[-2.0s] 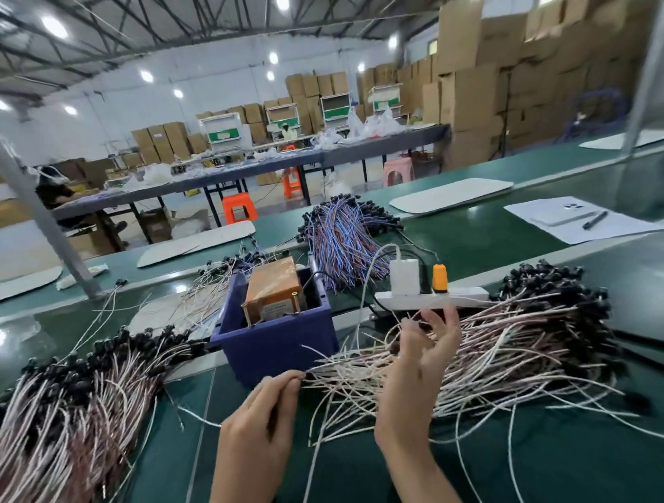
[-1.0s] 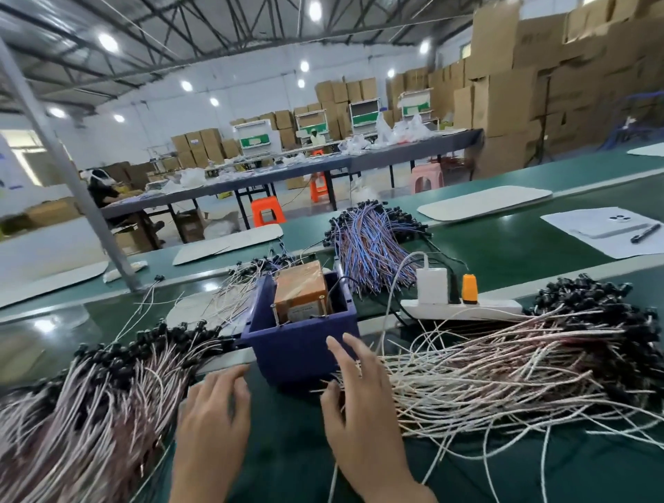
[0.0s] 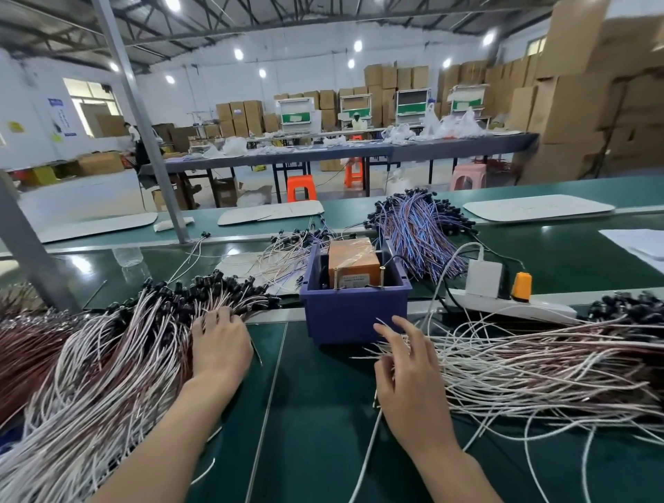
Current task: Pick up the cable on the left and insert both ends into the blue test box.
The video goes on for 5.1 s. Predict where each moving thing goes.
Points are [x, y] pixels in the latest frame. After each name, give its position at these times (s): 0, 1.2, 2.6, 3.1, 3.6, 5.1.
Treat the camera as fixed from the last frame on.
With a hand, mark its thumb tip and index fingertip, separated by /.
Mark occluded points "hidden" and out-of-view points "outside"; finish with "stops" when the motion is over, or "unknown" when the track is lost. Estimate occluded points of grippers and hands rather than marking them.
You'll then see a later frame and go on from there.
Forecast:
white and brown cable with black socket: hidden [343, 395] [372, 350] [363, 337] [362, 338] [337, 352]
left hand: [231, 333]/[234, 326] [434, 398]/[443, 362] [362, 357]/[365, 348] [352, 343]/[346, 328] [345, 340]/[344, 328] [259, 319]/[268, 310]
right hand: [383, 360]/[378, 327] [421, 322]/[391, 346] [394, 333]/[377, 325] [383, 342]/[375, 334] [391, 341]/[373, 337] [411, 336]/[408, 333]

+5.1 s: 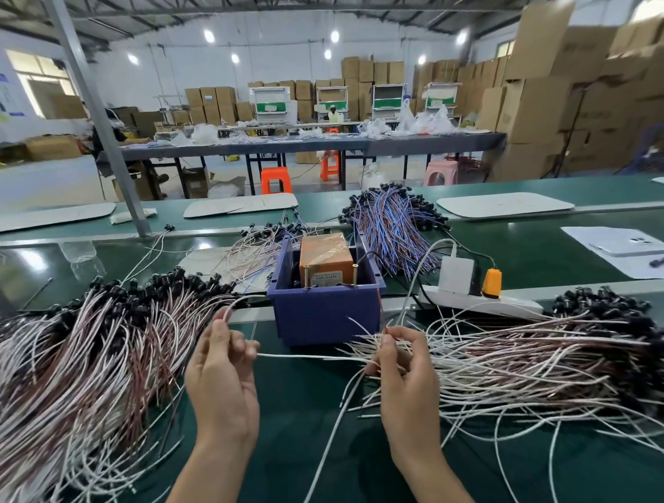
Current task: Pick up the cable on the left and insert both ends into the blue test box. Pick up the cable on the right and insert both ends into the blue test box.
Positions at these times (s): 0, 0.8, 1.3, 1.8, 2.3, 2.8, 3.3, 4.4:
white and brown cable with black socket: [306, 357] [318, 381] [325, 385] [324, 384] [324, 384] [324, 386] [324, 385] [423, 373]
left hand: [221, 322]/[231, 313] [247, 324]/[258, 332] [280, 316]/[280, 327] [288, 312]/[287, 320] [289, 311]/[289, 322] [290, 312]/[290, 322] [286, 312]/[288, 319] [416, 390]/[417, 371]
right hand: [384, 337]/[380, 335] [382, 332]/[378, 330] [371, 326]/[368, 329] [374, 327]/[371, 328] [367, 328]/[365, 332] [363, 331]/[363, 334] [365, 331]/[363, 333] [472, 333]/[464, 319]

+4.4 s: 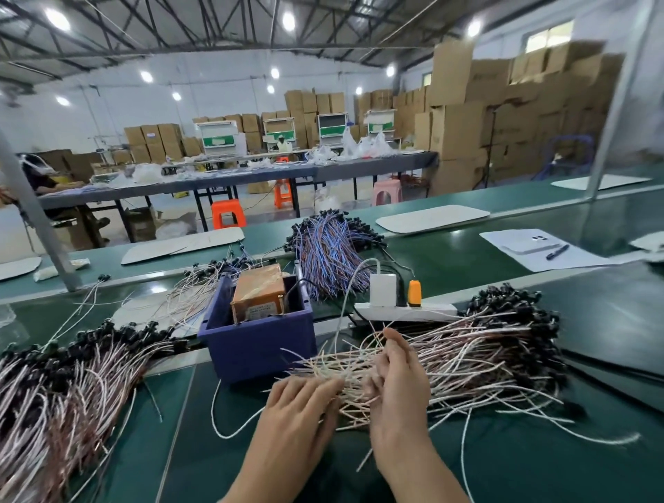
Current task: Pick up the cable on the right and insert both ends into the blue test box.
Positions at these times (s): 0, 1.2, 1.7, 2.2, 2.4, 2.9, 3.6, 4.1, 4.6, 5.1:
white and brown cable with black socket: hidden hidden hidden hidden hidden [164, 367] [276, 404] [279, 409] [239, 395] [247, 372]
left hand: [341, 405]/[344, 387] [200, 373]/[209, 359] [134, 367]/[131, 358] [153, 371]/[146, 373] [160, 367]/[159, 368] [159, 359]/[156, 356] [273, 408]/[279, 405] [271, 412]/[273, 416] [235, 394]/[238, 382] [180, 372]/[215, 382]
right hand: [387, 343]/[378, 331] [238, 399]/[223, 374] [244, 405]/[228, 387] [251, 398]/[237, 383] [255, 397]/[240, 382] [261, 394]/[244, 379] [330, 337]/[326, 382] [328, 333]/[317, 352] [245, 397]/[231, 388] [260, 382]/[250, 377]

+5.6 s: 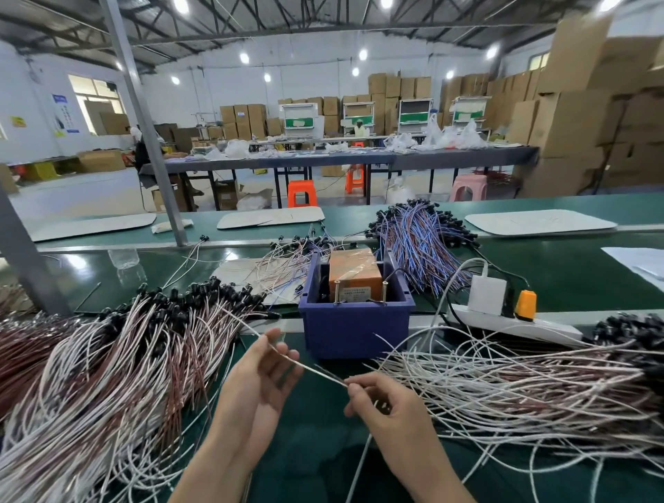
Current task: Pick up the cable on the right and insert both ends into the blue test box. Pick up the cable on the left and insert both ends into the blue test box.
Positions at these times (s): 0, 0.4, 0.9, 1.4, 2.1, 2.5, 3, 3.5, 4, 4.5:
white and brown cable with black socket: [316, 372] [334, 423] [348, 443] [349, 445] [347, 446] [338, 434] [392, 361] [531, 370] hidden hidden
left hand: [265, 336]/[284, 331] [291, 353]/[292, 328] [315, 358]/[322, 334] [315, 358]/[325, 338] [315, 359]/[325, 339] [274, 353]/[271, 333] [389, 404]/[391, 366] [519, 382]/[512, 384] [618, 367]/[598, 339] [291, 321]/[278, 337]
right hand: [347, 386]/[341, 381] [392, 358]/[384, 359] [403, 337]/[395, 336] [398, 331]/[391, 330] [396, 335]/[392, 326] [394, 342]/[385, 342] [419, 344]/[394, 335] outside/[645, 263] outside [338, 373]/[333, 334]

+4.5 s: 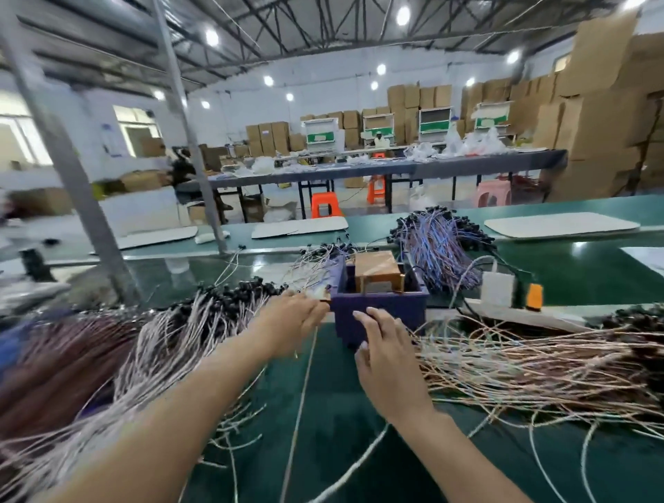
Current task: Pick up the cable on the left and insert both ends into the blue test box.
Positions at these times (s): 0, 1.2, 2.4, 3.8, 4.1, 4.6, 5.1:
white and brown cable with black socket: hidden [225, 254] [405, 323] [376, 358] [380, 360] stops
left hand: [324, 305]/[314, 320] [225, 261]/[227, 264] [398, 315]/[399, 293] [338, 327]/[343, 341] [345, 326]/[350, 341] [349, 328]/[354, 343] [352, 330]/[354, 345]
right hand: [363, 347]/[359, 316] [385, 345]/[375, 331] [404, 330]/[386, 331] [409, 311]/[407, 309] stops

